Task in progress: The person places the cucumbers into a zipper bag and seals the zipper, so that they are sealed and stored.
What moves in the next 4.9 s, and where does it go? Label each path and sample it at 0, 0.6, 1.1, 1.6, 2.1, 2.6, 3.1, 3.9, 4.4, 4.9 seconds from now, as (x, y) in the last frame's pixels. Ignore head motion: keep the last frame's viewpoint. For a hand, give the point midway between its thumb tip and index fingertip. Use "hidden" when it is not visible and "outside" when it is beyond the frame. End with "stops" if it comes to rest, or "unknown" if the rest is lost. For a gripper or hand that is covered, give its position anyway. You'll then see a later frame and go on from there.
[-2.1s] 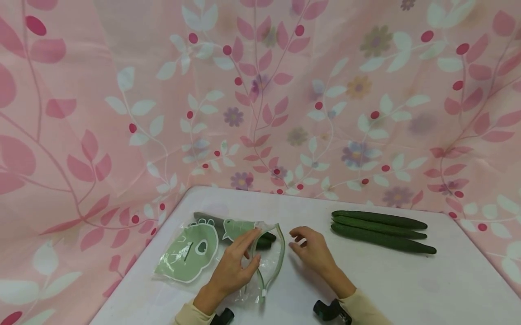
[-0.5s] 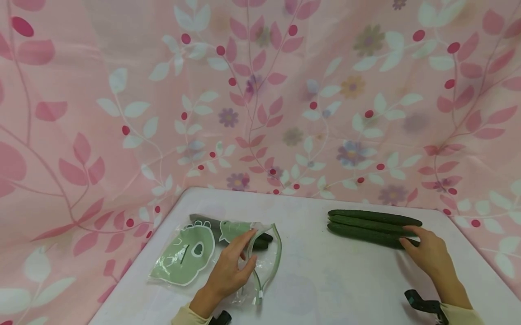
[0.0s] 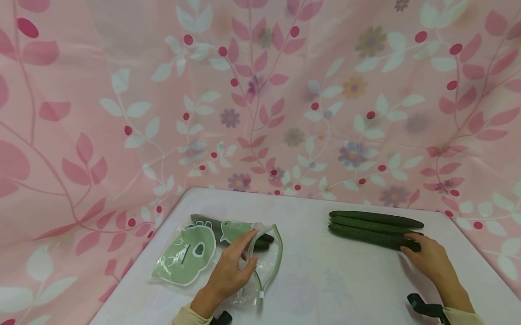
green cucumber: (378, 238) (377, 239) (376, 246) (376, 247) (376, 242) (376, 230) (363, 230) (330, 243) (310, 247) (298, 244)
right hand: (404, 243) (405, 246) (400, 255) (401, 258) (400, 252) (399, 242) (384, 243) (354, 250) (336, 255) (324, 254)

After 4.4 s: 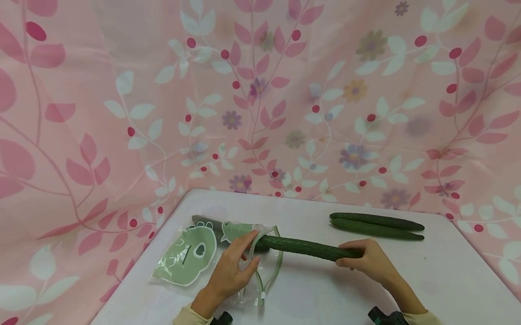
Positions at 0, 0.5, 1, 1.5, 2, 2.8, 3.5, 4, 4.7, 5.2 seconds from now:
green cucumber: (311, 248) (298, 245) (297, 246) (287, 250) (274, 248) (266, 255) (268, 260) (267, 260) (262, 254) (259, 253)
right hand: (336, 257) (324, 255) (324, 257) (312, 259) (299, 259) (278, 262) (287, 269) (289, 272) (272, 264) (261, 263)

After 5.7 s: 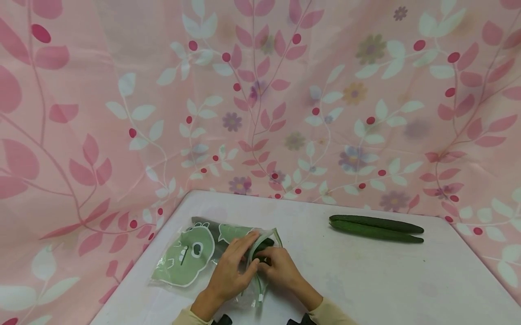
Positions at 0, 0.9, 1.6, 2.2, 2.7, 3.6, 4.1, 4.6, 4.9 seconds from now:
right hand: (253, 263) (252, 254) (302, 242) (362, 223) (397, 228) (405, 240) (399, 247) (397, 252) (397, 252)

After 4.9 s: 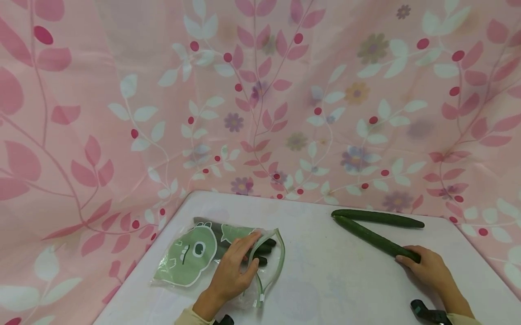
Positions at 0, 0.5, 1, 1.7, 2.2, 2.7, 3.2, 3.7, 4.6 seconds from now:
green cucumber: (375, 239) (374, 238) (372, 231) (363, 239) (345, 254) (328, 259) (309, 264) (292, 266) (267, 269)
right hand: (401, 253) (398, 249) (397, 244) (385, 254) (370, 263) (357, 270) (332, 271) (314, 272) (284, 274)

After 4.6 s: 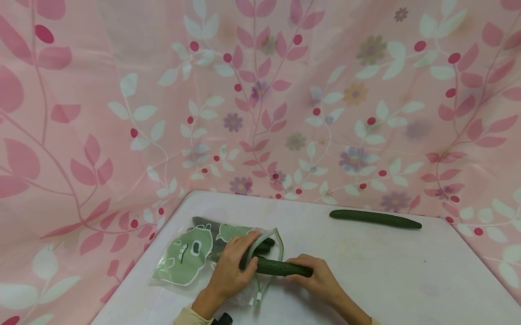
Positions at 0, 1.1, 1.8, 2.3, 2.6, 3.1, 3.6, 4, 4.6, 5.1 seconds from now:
right hand: (283, 273) (289, 278) (291, 275) (277, 275) (266, 272) (253, 269) (250, 267) (250, 270) (252, 267) (302, 237)

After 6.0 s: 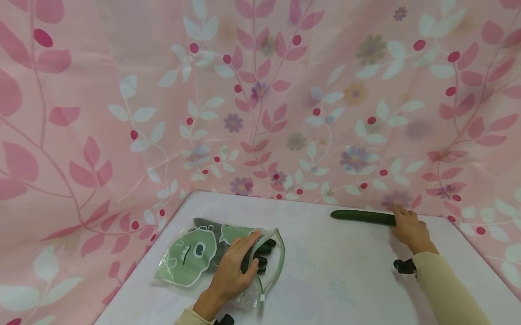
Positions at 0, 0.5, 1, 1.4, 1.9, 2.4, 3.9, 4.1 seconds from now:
green cucumber: (376, 218) (377, 220) (379, 232) (382, 236) (380, 234) (364, 231) (327, 254) (320, 259)
right hand: (396, 218) (409, 227) (413, 240) (413, 247) (414, 247) (397, 245) (366, 269) (361, 274)

